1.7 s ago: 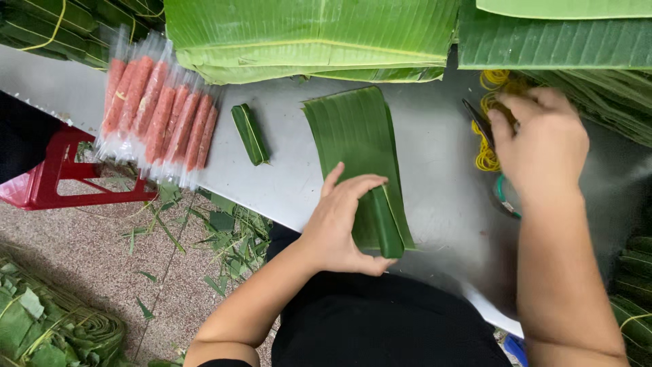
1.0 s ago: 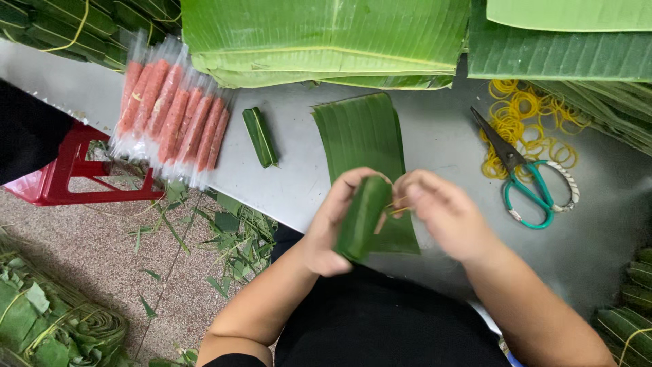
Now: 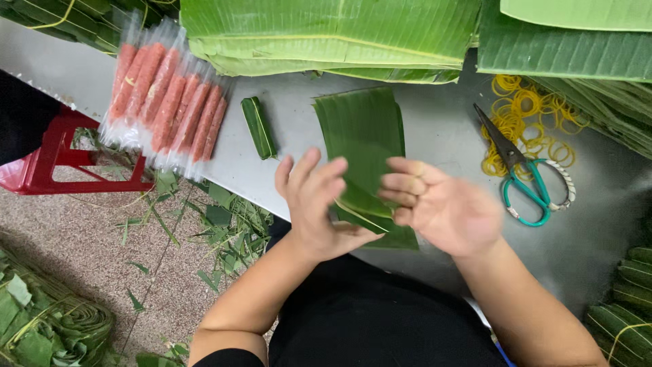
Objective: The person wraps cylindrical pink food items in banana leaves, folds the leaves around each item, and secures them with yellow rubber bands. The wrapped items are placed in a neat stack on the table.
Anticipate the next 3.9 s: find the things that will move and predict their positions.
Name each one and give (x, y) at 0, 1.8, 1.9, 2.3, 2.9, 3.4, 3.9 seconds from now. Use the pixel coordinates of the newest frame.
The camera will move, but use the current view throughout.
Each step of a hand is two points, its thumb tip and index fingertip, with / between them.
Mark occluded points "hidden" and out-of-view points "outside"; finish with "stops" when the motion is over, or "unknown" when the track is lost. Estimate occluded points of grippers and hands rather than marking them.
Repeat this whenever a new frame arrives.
banana leaf wrapped roll: (363, 207) (270, 119) stops
light green banana leaf piece: (328, 29) (299, 22) (294, 38) (275, 102) (329, 127) (313, 141) (324, 161)
left hand: (392, 221)/(342, 173) (281, 168)/(278, 132) (275, 163)/(279, 132) (281, 144)/(284, 123) (295, 145)/(295, 129) (341, 169)/(336, 155) (337, 172)/(340, 159)
right hand: (432, 193)/(395, 176) outside/(402, 1) unknown

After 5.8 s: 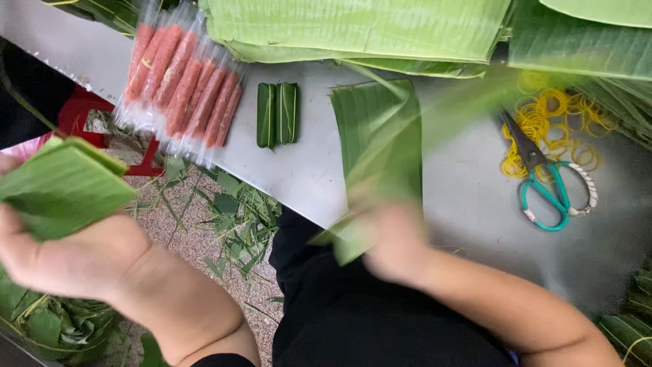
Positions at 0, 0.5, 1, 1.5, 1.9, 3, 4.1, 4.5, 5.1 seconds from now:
dark green banana leaf wrapper: (375, 143) (375, 143) (375, 143) (375, 143) (375, 143) (375, 143) (375, 143) (399, 134) (403, 140)
light green banana leaf piece: (63, 189) (364, 222) (373, 251) (375, 189) (377, 158) (382, 161) (386, 154) (387, 180) (387, 168)
left hand: outside/(1, 170) (336, 204)/(358, 190) (383, 241)/(393, 230) (337, 189)/(333, 172) (196, 107)/(179, 92) (363, 206)/(356, 200) (372, 192)/(379, 172) (383, 254)/(389, 239) (385, 194)/(383, 156)
right hand: (361, 232)/(346, 232) (363, 232)/(342, 207) (373, 231)/(402, 220) (388, 216)/(376, 196) (378, 219)/(355, 201) (401, 204)/(410, 199) (397, 187)/(390, 168) (402, 210)/(394, 187) (401, 212)/(401, 180)

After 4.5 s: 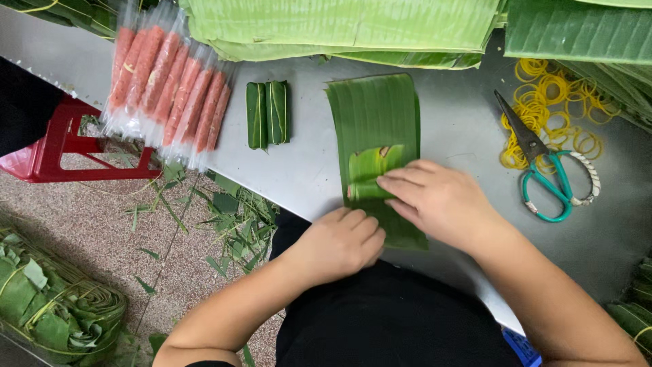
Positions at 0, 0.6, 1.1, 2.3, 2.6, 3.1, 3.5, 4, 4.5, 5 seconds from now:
dark green banana leaf wrapper: (375, 127) (380, 133) (377, 146) (368, 100) (362, 118) (370, 187) (391, 203) (381, 206) (388, 229) (379, 200)
left hand: (372, 249)/(378, 233) (373, 188)/(369, 149) (369, 190)/(368, 170) (353, 119)/(357, 71) (363, 136)/(351, 84) (376, 188)/(377, 156) (383, 236)/(388, 144) (386, 221)/(387, 170) (369, 223)/(415, 202) (379, 250)/(375, 167)
right hand: (390, 203)/(381, 180) (389, 206)/(387, 173) (382, 190)/(379, 167) (377, 123)/(378, 83) (385, 141)/(385, 96) (390, 225)/(389, 174) (389, 239)/(404, 175) (381, 229)/(376, 180) (382, 226)/(377, 211) (411, 204)/(399, 176)

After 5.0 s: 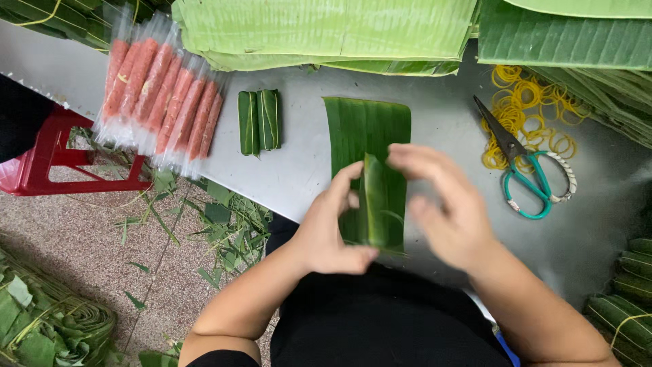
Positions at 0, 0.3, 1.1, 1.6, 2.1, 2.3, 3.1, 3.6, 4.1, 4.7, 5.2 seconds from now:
dark green banana leaf wrapper: (374, 202) (395, 194) (402, 228) (357, 211) (357, 179) (357, 185) (369, 186) (348, 256) (245, 128) (246, 122) (246, 122)
yellow rubber band: hidden hidden hidden (386, 206) (352, 184) (355, 210) (360, 190) (352, 259) hidden hidden hidden
dark green banana leaf wrapper: (368, 138) (368, 138) (368, 138) (368, 138) (368, 138) (368, 138) (368, 138) (368, 138) (356, 167) (352, 168) (367, 167)
left hand: (374, 252)/(370, 171) (378, 246)/(400, 187) (399, 264)/(395, 182) (344, 263)/(383, 170) (359, 219)/(352, 139) (338, 196)/(374, 153) (388, 225)/(354, 145) (334, 300)/(367, 200) (260, 169)/(250, 125) (343, 186)/(316, 126) (360, 247)/(369, 203)
right hand: (405, 206)/(393, 179) (409, 199)/(393, 193) (514, 118)/(518, 113) (410, 193)/(406, 193) (376, 226)/(377, 224) (368, 234)/(372, 224) (385, 227)/(371, 192) (392, 231)/(376, 231) (368, 239)/(363, 212) (425, 152)/(430, 133) (349, 59)/(347, 7)

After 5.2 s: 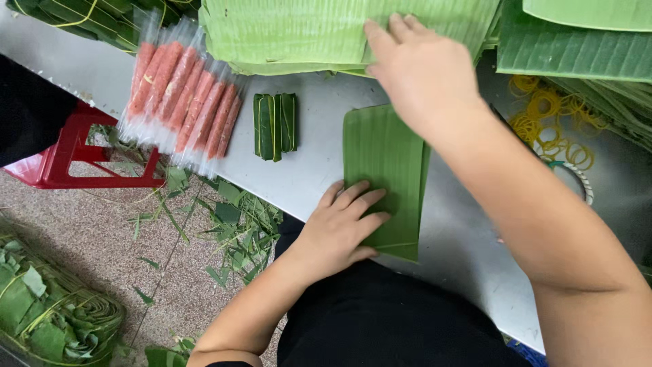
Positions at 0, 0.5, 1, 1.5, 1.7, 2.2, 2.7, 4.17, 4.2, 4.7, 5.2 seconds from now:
dark green banana leaf wrapper: (385, 175) (411, 134) stops
light green banana leaf piece: (346, 31) (315, 64) (320, 123) (316, 125) (301, 135) (319, 126) (94, 187) (392, 250) (390, 250) (427, 170) (401, 177)
left hand: (374, 255)/(385, 211) (279, 188)/(319, 143) (326, 181)/(317, 144) (310, 153)/(304, 128) (226, 129)/(238, 107) (312, 146)/(317, 121) (75, 171)/(46, 158) (407, 236)/(409, 229) (407, 243)/(409, 234) (291, 163)/(283, 151) (232, 134)/(215, 128)
right hand: (370, 68)/(371, 17) (362, 163)/(338, 152) (401, 204)/(392, 187) (393, 181)/(383, 179) (437, 188)/(420, 199) (392, 185)/(393, 158) (435, 42)/(420, 59) (397, 228)/(413, 210) (396, 228)/(415, 215) (411, 208)/(405, 190) (388, 224)/(376, 199)

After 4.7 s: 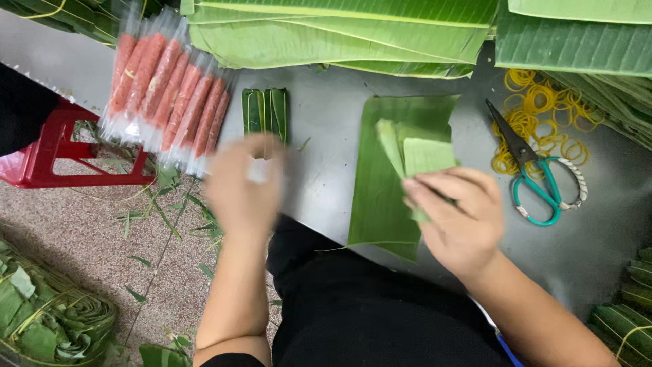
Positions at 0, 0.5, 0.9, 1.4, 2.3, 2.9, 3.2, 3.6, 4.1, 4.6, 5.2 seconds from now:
dark green banana leaf wrapper: (387, 189) (387, 189) (387, 189) (387, 189) (387, 189) (387, 189) (398, 187) (406, 155) (406, 145) (404, 150) (394, 135)
light green banana leaf piece: (420, 163) (395, 170) (396, 169) (397, 177) (398, 171) (400, 163) (389, 154) (380, 191) (396, 180) hidden hidden
pink meat stick in plastic: hidden (214, 105) (215, 111) (384, 195) (398, 197) hidden hidden hidden hidden hidden hidden
left hand: (283, 157)/(275, 145) (222, 128)/(205, 122) (249, 148)/(229, 125) (357, 186)/(369, 187) (392, 207)/(392, 182) (389, 179)/(387, 165) (371, 249)/(381, 234) (371, 241)/(379, 224) (387, 206)/(390, 187) (393, 175)/(391, 164) (385, 154)/(391, 112)
right hand: (404, 201)/(398, 183) (381, 218)/(370, 193) (375, 222)/(375, 188) (418, 209)/(410, 213) (406, 210)/(405, 191) (410, 185)/(409, 168) (416, 184)/(408, 158) (401, 237)/(400, 197) (401, 214)/(399, 187) (404, 188)/(405, 168) (397, 156)/(401, 120)

